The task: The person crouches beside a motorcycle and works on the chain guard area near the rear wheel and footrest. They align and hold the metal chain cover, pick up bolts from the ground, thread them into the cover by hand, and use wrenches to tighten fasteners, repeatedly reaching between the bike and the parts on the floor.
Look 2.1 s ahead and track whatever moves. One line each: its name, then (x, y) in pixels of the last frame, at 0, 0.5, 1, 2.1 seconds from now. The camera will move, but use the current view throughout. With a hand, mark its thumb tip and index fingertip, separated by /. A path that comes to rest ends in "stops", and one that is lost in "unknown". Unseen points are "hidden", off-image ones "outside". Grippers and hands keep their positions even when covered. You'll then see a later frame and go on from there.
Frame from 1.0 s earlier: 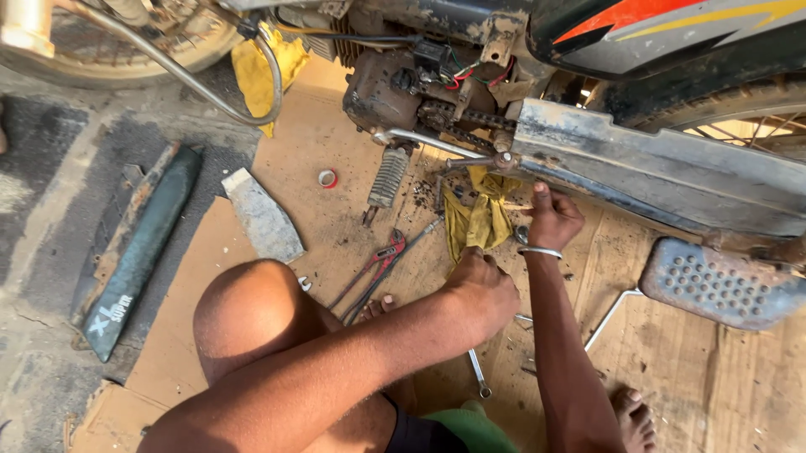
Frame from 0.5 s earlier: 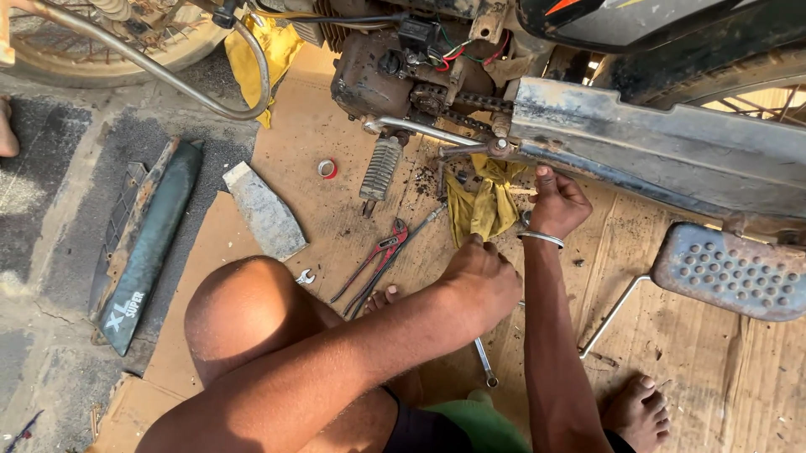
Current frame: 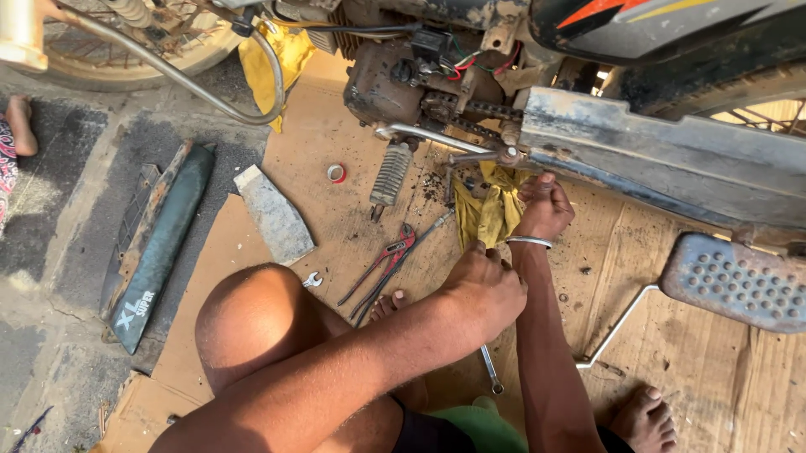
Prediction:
left hand: (485, 318)/(498, 292) (492, 310)/(499, 289) (481, 315)/(486, 286) (468, 315)/(474, 285)
right hand: (547, 171)/(534, 177) (537, 167)/(515, 177) (549, 180)/(536, 188) (560, 176)/(573, 180)

